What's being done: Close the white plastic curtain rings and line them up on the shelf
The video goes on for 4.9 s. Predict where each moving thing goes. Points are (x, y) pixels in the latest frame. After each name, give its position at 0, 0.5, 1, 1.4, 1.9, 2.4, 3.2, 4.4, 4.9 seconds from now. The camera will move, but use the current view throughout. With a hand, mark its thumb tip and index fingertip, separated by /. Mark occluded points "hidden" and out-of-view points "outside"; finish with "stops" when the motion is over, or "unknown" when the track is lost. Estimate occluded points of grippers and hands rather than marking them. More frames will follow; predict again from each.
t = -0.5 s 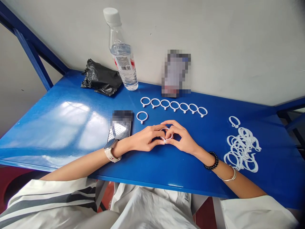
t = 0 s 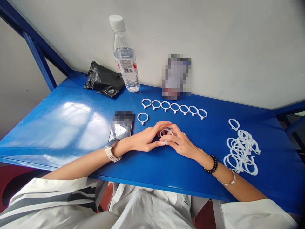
white plastic curtain ring: (166, 135) (169, 132) (167, 131) (166, 128) (156, 120) (156, 120) hidden hidden hidden
left hand: (166, 144)/(172, 124) (168, 143)/(172, 124) (166, 136)/(165, 134) (162, 134)/(161, 135) (155, 126)/(153, 131) (158, 121)/(155, 124) (165, 110)/(166, 113) (164, 109)/(167, 109) (174, 113)/(176, 113)
right hand: (165, 141)/(160, 141) (166, 139)/(163, 141) (168, 133)/(163, 128) (167, 134)/(163, 126) (169, 131)/(164, 128) (177, 114)/(176, 113) (176, 110)/(174, 114) (175, 111)/(172, 107) (197, 110)/(194, 109)

